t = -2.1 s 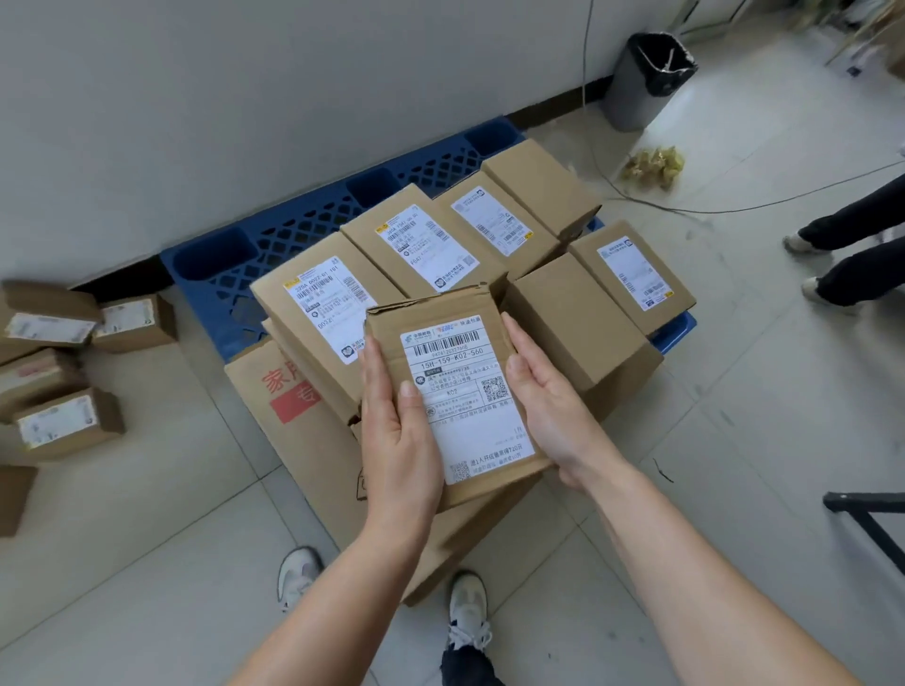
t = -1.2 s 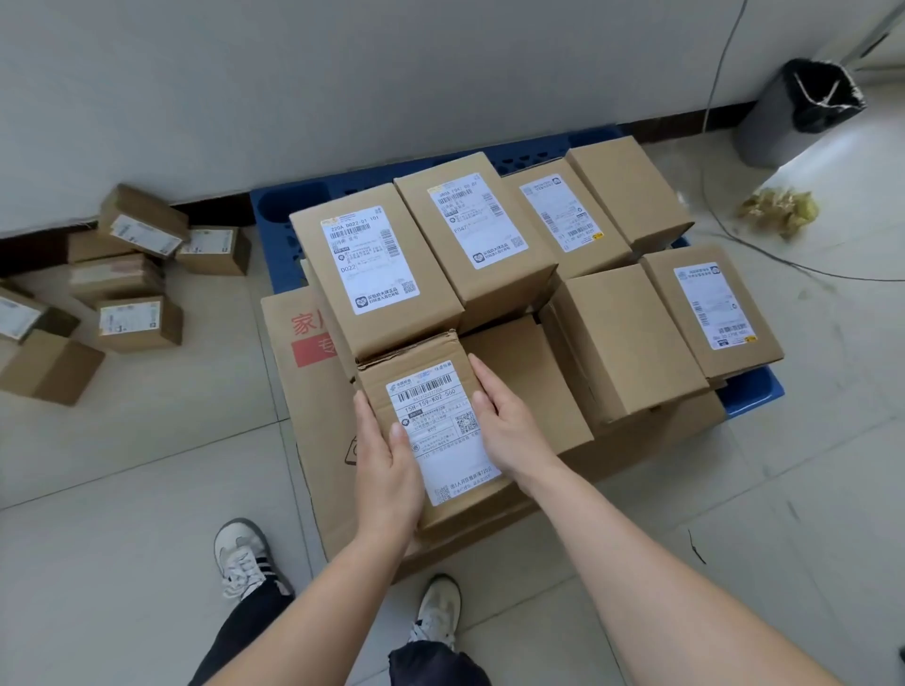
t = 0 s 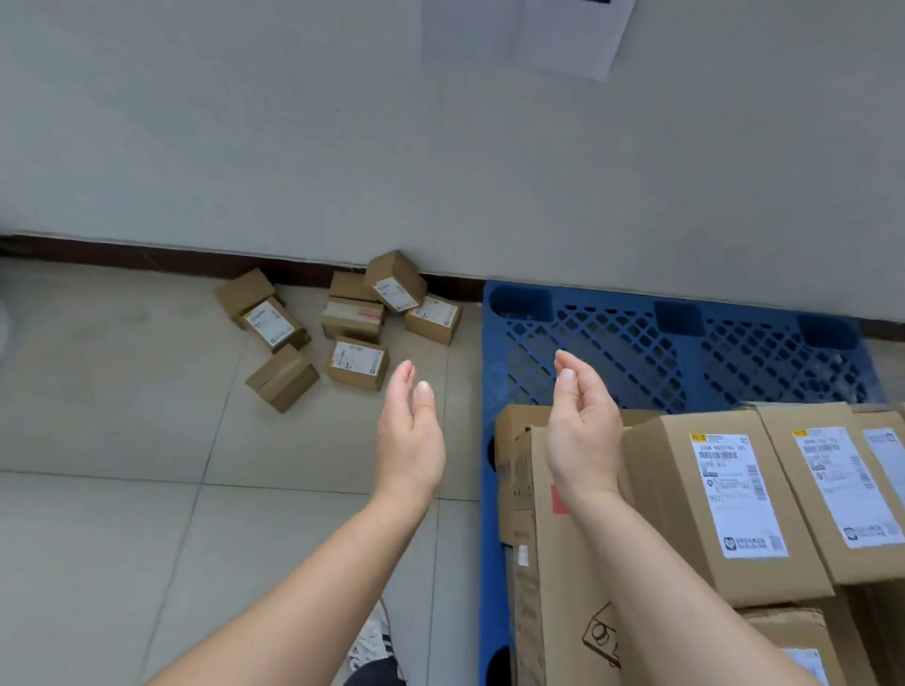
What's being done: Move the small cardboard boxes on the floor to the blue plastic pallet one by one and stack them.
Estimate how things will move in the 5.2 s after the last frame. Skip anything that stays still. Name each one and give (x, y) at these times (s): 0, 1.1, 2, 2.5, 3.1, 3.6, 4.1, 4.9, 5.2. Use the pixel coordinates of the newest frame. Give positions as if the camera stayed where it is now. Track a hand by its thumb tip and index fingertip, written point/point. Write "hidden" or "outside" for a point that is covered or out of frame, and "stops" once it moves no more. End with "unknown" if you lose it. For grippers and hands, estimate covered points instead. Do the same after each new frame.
small cardboard box with F265 label: (396, 280) (396, 280) (387, 277) (386, 281) (397, 208) (425, 155) (634, 225) outside outside
left hand: (417, 381)/(407, 353) (260, 210)/(261, 209) (365, 285)/(357, 277) (357, 272)/(365, 262) (357, 184)/(357, 174) (376, 119)/(378, 99) (572, 172)/(573, 131) outside outside
right hand: (568, 370)/(557, 345) (364, 186)/(364, 187) (393, 278)/(403, 268) (396, 265)/(399, 264) (417, 184)/(415, 199) (468, 133)/(484, 130) (750, 218)/(747, 207) outside outside

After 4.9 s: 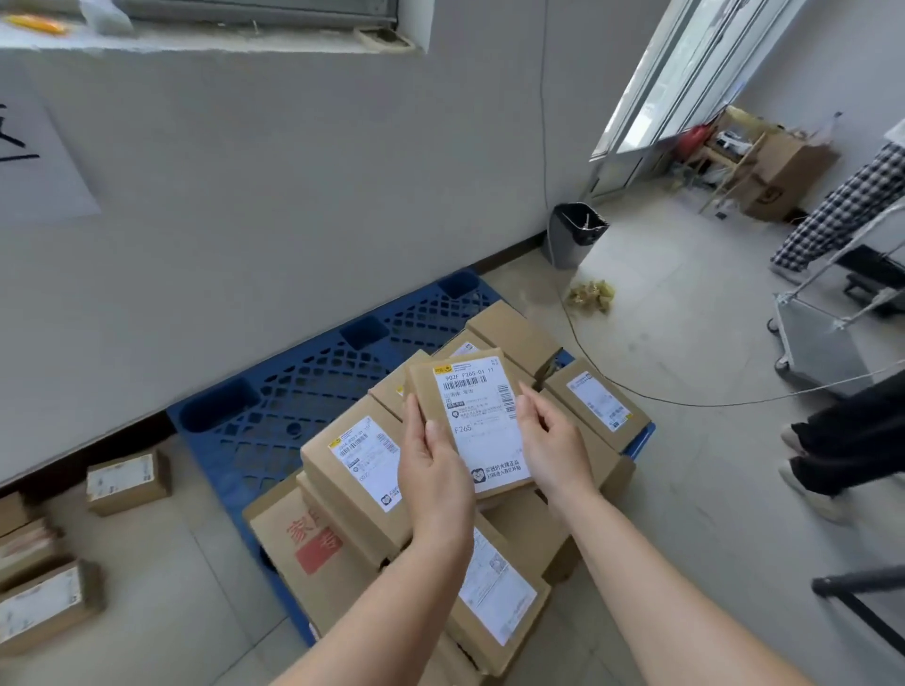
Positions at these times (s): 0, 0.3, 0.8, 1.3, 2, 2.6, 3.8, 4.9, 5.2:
small cardboard box with F265 label: (475, 421) (526, 448) (539, 493) (520, 506) (537, 502) (522, 498) stops
left hand: (426, 416)/(413, 380) (488, 449)/(474, 413) (515, 504)/(489, 474) (511, 514)/(486, 503) (512, 477)/(477, 462) (360, 407)/(357, 415) outside outside (3, 640)/(23, 632)
right hand: (523, 396)/(513, 377) (565, 421)/(556, 404) (568, 460)/(553, 447) (543, 471)/(527, 460) (537, 434)/(519, 426) (425, 377)/(412, 370) outside outside (20, 572)/(26, 577)

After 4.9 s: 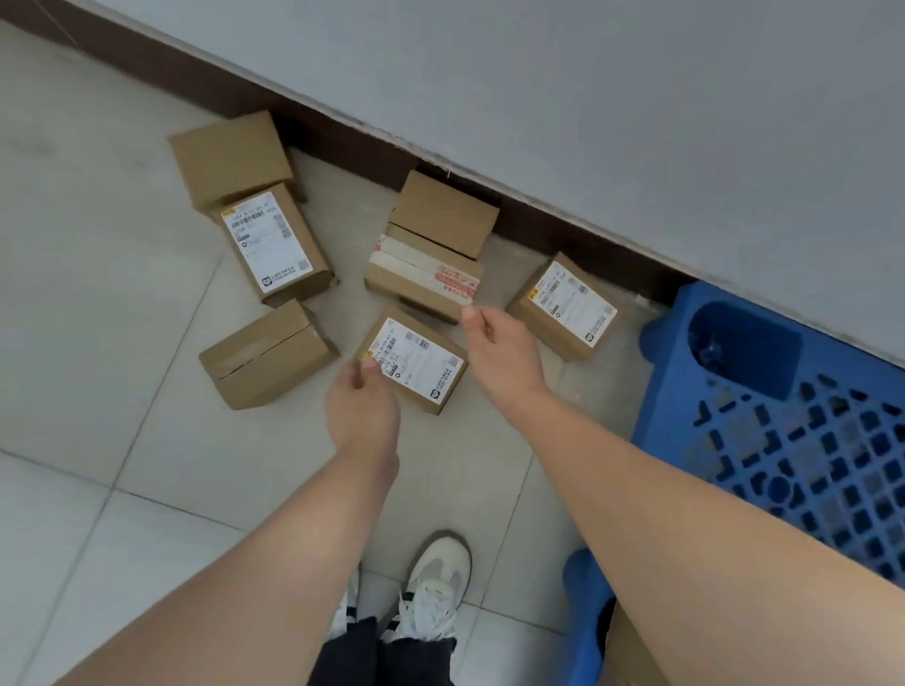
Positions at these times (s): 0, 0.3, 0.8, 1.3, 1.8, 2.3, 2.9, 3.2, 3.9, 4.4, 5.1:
small cardboard box with B159 label: (414, 361) (414, 361) (407, 362) (500, 301) hidden hidden hidden hidden hidden outside outside
left hand: (364, 366)/(386, 378) (378, 376)/(393, 388) (367, 367)/(383, 342) (441, 256)/(465, 213) unknown
right hand: (469, 307)/(468, 344) (440, 322)/(434, 324) (441, 333)/(437, 323) (598, 281)/(583, 260) unknown

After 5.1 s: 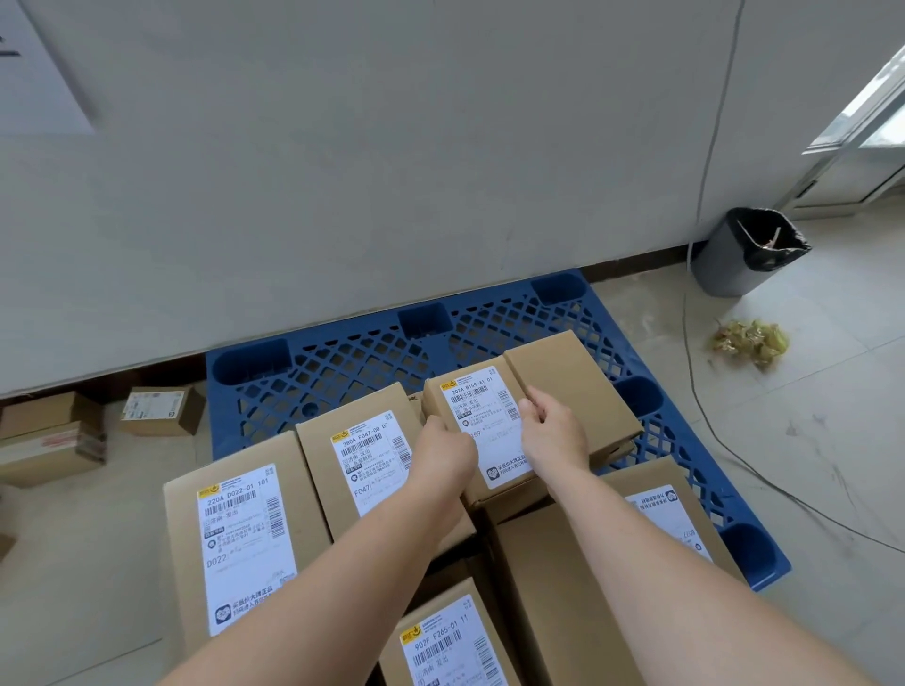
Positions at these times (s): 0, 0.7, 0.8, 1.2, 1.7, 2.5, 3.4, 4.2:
small cardboard box with B159 label: (482, 429) (503, 412) stops
left hand: (461, 447)/(471, 423) (249, 319)/(261, 293) (147, 295)/(168, 275) outside outside outside outside outside
right hand: (527, 397)/(529, 384) (365, 275)/(360, 292) (274, 251)/(267, 271) outside outside outside outside outside

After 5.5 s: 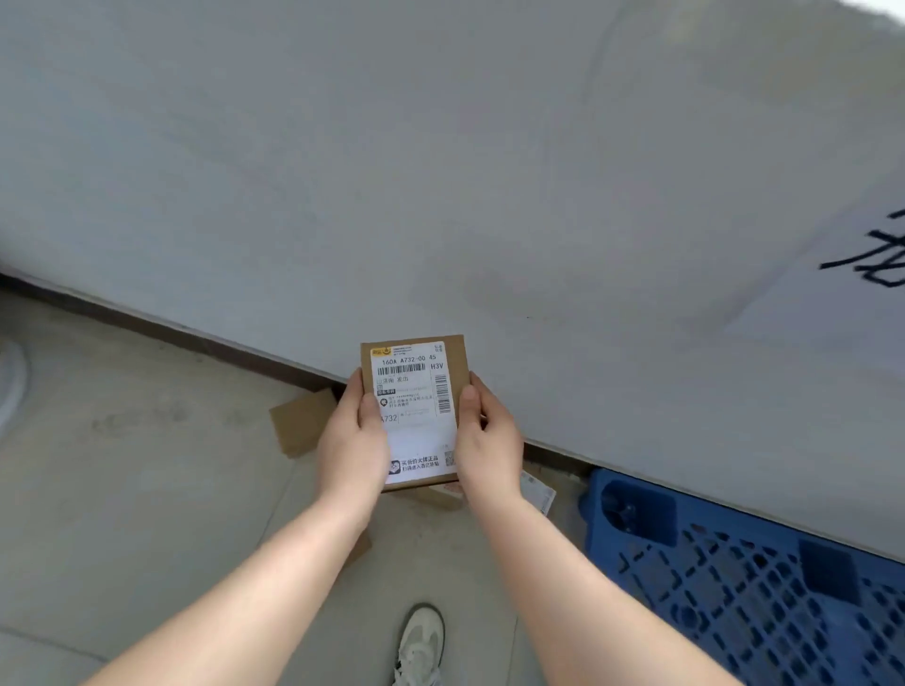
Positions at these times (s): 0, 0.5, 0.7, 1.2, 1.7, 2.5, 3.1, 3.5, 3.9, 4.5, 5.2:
small cardboard box with A732 label: (417, 412) (627, 533) outside hidden hidden hidden outside hidden hidden hidden hidden
left hand: (363, 393)/(370, 361) (562, 499)/(576, 436) outside unknown
right hand: (470, 387)/(460, 373) (805, 542)/(736, 484) outside unknown

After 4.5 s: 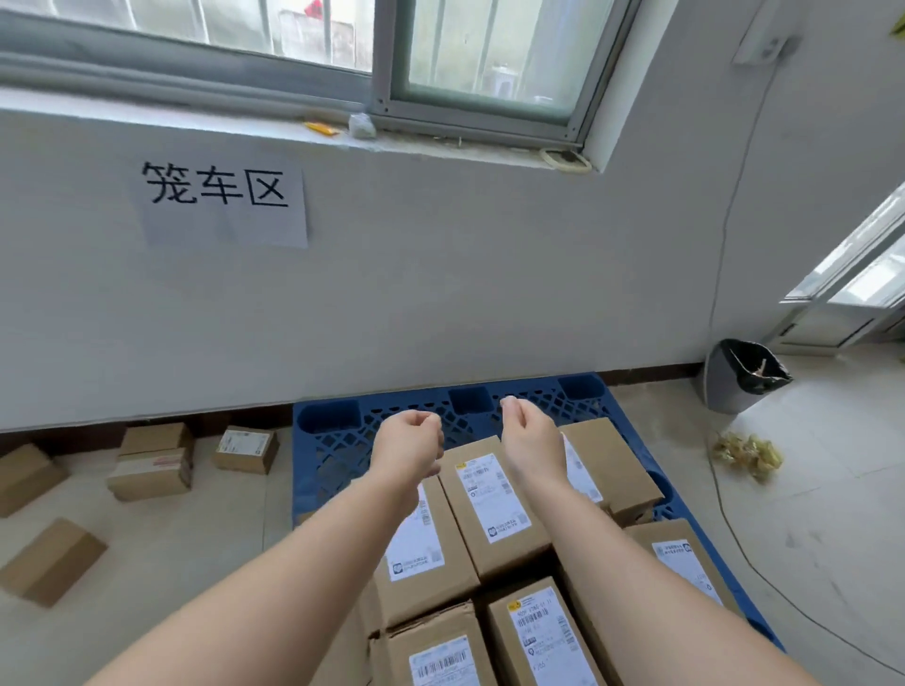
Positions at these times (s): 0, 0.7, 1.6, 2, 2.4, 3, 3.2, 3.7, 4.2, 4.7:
cardboard box with red-printed white tape: (150, 474) (150, 474) (150, 474) (150, 474) (150, 474) (150, 474) (142, 472) (128, 486) (139, 500) (148, 487)
left hand: (429, 419)/(444, 423) (79, 332)/(86, 339) outside (15, 359)/(30, 359) (68, 422)/(79, 420) (115, 473)/(121, 477) (122, 478)/(113, 493) (133, 446)/(116, 504) (129, 483)/(94, 499) (118, 470)/(106, 475)
right hand: (511, 399)/(512, 433) (202, 300)/(214, 329) (60, 292)/(79, 321) (98, 313)/(108, 335) (126, 377)/(134, 395) (143, 445)/(146, 461) (145, 454)/(144, 463) (140, 477)/(135, 488) (158, 467)/(157, 470) (155, 454)/(157, 446)

